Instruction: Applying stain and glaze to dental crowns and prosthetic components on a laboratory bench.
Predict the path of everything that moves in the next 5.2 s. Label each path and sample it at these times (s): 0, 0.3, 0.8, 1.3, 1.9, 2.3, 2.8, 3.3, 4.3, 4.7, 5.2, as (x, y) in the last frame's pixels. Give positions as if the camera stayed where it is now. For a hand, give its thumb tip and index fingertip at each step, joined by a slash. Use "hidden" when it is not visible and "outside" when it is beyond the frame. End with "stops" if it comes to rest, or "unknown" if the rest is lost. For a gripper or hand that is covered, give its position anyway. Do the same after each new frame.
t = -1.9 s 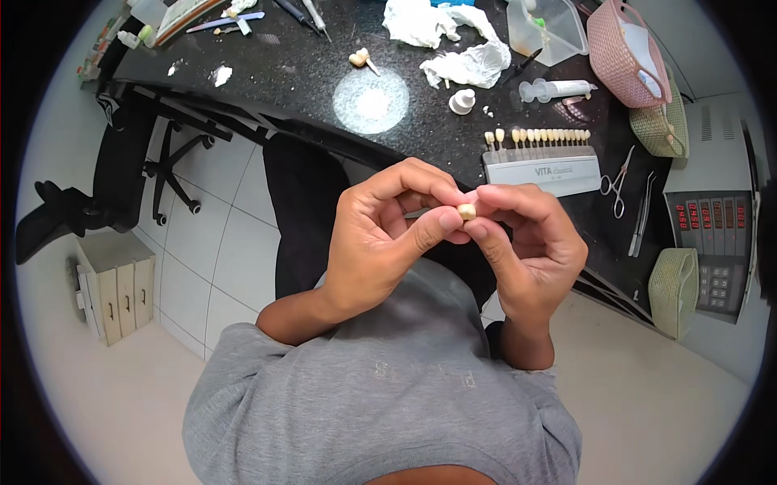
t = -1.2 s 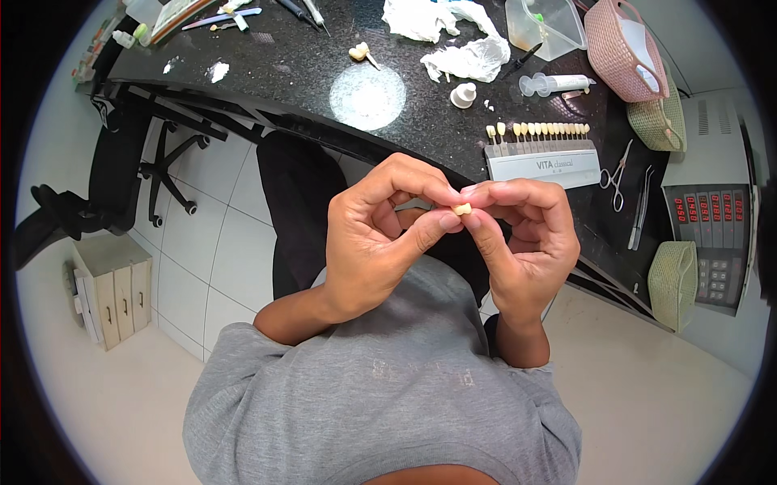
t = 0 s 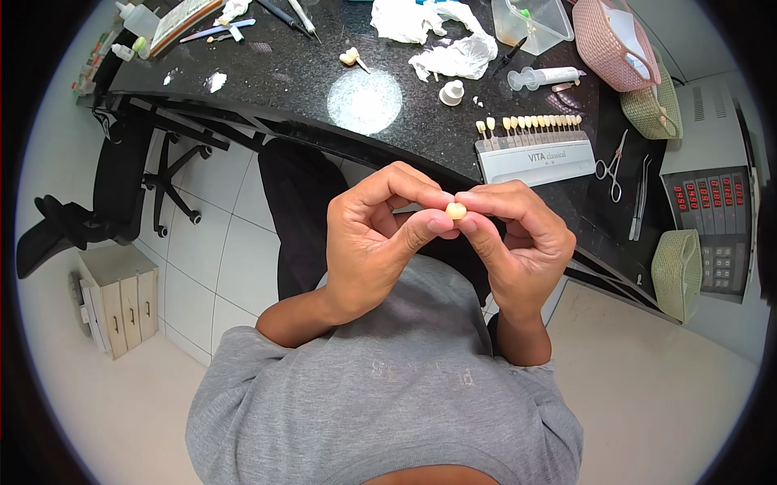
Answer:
left hand: (450, 222)/(449, 201) (453, 229)/(446, 205) (444, 232)/(436, 208) (442, 234)/(432, 211) (465, 199)/(457, 182) (474, 185)/(476, 148) outside outside (349, 117)/(361, 82) (340, 254)/(345, 226) (281, 194)/(288, 176)
right hand: (455, 217)/(465, 193) (455, 220)/(462, 194) (452, 224)/(452, 197) (451, 225)/(451, 202) (473, 203)/(479, 183) (491, 185)/(495, 162) (586, 85)/(589, 72) (589, 74)/(588, 60) (494, 199)/(506, 167) (343, 247)/(349, 234) (286, 128)/(293, 130)

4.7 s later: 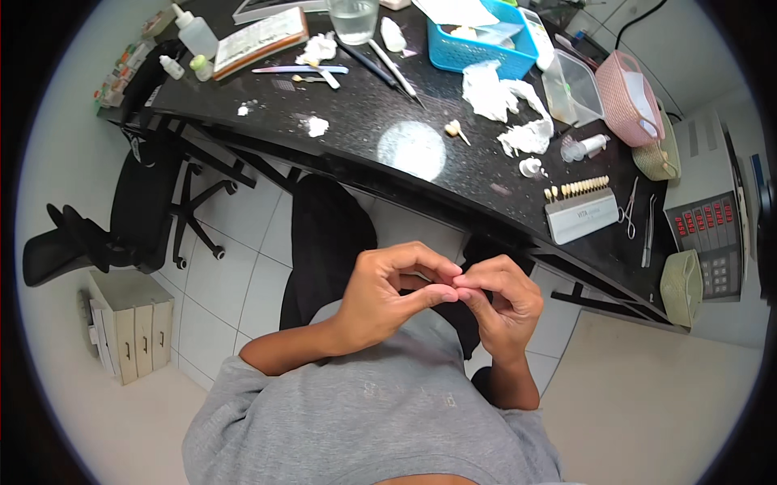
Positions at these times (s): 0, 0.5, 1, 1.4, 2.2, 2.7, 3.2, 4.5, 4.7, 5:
small ivory dental crown: hidden hidden (304, 193) (297, 207) (368, 227) (380, 230) (384, 233) (406, 244) (425, 252) (438, 254)
bunch of loose tooth shade tabs: (319, 75) (319, 75) (319, 75) (313, 211) (388, 212) (400, 220) (398, 222) (427, 247) (442, 254) (457, 256)
left hand: (450, 296)/(454, 273) (391, 244)/(398, 228) (299, 195)/(303, 185) (290, 208)/(298, 197) (358, 224)/(369, 219) (375, 230)/(380, 222) (379, 233)/(384, 224) (399, 238)/(414, 239) (417, 245)/(431, 246) (431, 247)/(444, 248)
right hand: (454, 290)/(461, 279) (419, 189)/(421, 191) (339, 77)/(353, 71) (330, 219)/(333, 201) (401, 219)/(401, 214) (416, 219)/(413, 209) (412, 218)/(409, 207) (425, 253)/(431, 247) (439, 256)/(442, 249) (454, 258)/(451, 252)

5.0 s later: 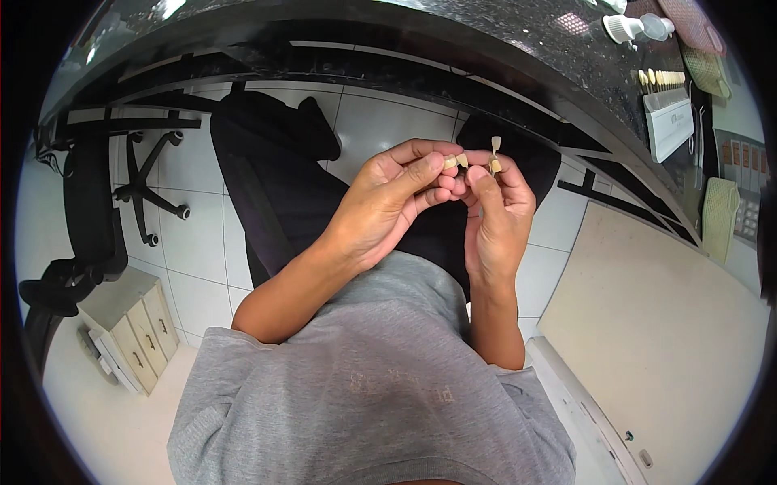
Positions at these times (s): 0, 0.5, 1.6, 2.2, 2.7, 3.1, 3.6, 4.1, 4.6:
small ivory dental crown: (450, 161) (486, 148) (496, 163) (494, 157) (447, 150) (305, 141) (459, 20) outside hidden
bunch of loose tooth shade tabs: (483, 164) (519, 150) (521, 157) (515, 149) (524, 200) outside outside stops
left hand: (438, 153)/(457, 151) (473, 142)/(487, 140) (493, 167)/(496, 152) (493, 160)/(495, 146) (448, 150)/(446, 139) (298, 144)/(315, 119) unknown
right hand: (476, 166)/(469, 155) (511, 156)/(508, 145) (532, 157)/(536, 128) (525, 145)/(529, 121) (533, 191)/(539, 176) outside unknown

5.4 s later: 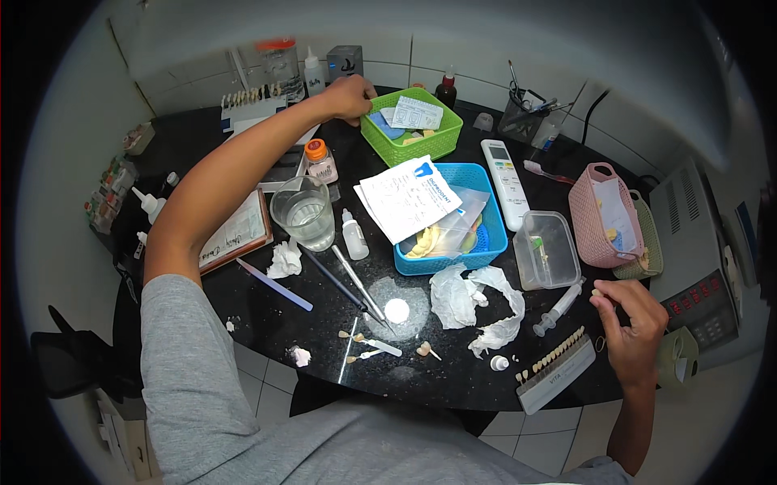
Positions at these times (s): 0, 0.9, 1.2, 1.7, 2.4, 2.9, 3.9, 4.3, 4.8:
small ivory dental crown: (596, 292) (599, 293) (595, 290) (589, 252) (475, 111) hidden hidden hidden hidden
bright green rectangular basket: (410, 127) (414, 130) (408, 129) (395, 133) stops
small printed paper slip: (416, 114) (423, 97) (419, 92) (415, 100) (389, 111) stops
yellow plaster dental model: hidden (428, 135) (430, 130) (418, 123) (417, 98) (415, 101) (411, 108) (408, 111) (404, 110)
left hand: (370, 109)/(372, 111) (419, 134)/(419, 131) (415, 125)/(417, 121) (405, 122)/(408, 114) (400, 96)/(411, 83) (406, 96)/(405, 85) (400, 100)/(401, 94) (397, 103)/(396, 89) (395, 102)/(395, 96)
right hand: (600, 298)/(606, 284) (602, 299)/(608, 284) (598, 295)/(604, 280) (594, 259)/(596, 243) (487, 114)/(488, 104) (413, 96)/(417, 88) (414, 96)/(412, 93) (407, 98)/(408, 94) (403, 101)/(406, 97)

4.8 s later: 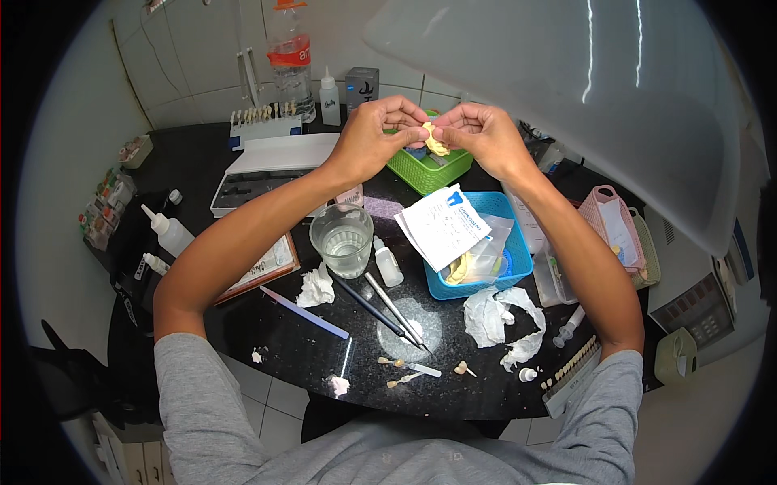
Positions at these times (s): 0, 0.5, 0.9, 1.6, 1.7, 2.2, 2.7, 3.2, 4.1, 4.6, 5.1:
yellow plaster dental model: (435, 139) (437, 139) (439, 134) (470, 261) (472, 274) (480, 286) (481, 282) (483, 290) (481, 297) stops
left hand: (428, 132)/(425, 124) (430, 131)/(426, 123) (430, 125)/(436, 113) (454, 283)/(452, 246) (458, 300)/(455, 260) (462, 312)/(460, 273) (455, 310)/(459, 280) (451, 308)/(452, 289) (450, 307)/(456, 299) (455, 315)/(458, 287) (460, 330)/(464, 296)
right hand: (435, 131)/(435, 126) (442, 128)/(441, 127) (446, 126)/(446, 125) (490, 266)/(481, 241) (492, 281)/(482, 256) (498, 297)/(491, 268) (491, 304)/(487, 244) (485, 313)/(489, 259) (485, 318)/(487, 266) (495, 307)/(491, 264) (498, 308)/(486, 272)

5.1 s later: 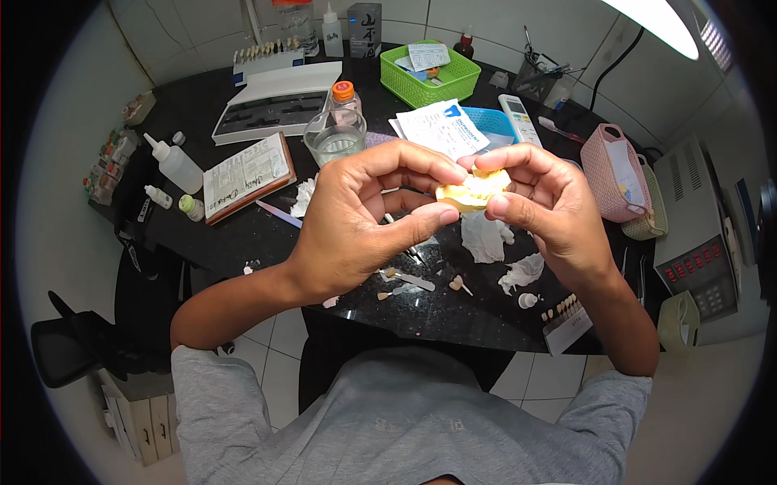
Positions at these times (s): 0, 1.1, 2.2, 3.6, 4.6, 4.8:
small ivory dental crown: hidden hidden hidden hidden (431, 329) (452, 369)
yellow plaster dental model: (474, 189) (448, 162) (444, 174) (444, 188) (409, 329) (432, 369)
left hand: (450, 220)/(454, 182) (427, 148)/(459, 150) (469, 172)/(466, 176) (469, 195)/(467, 176) (432, 331)/(429, 307) (451, 370)/(449, 348)
right hand: (491, 198)/(478, 164) (501, 153)/(495, 144) (481, 161)/(478, 151) (492, 175)/(482, 166) (525, 364)/(534, 341) (465, 371)/(475, 349)

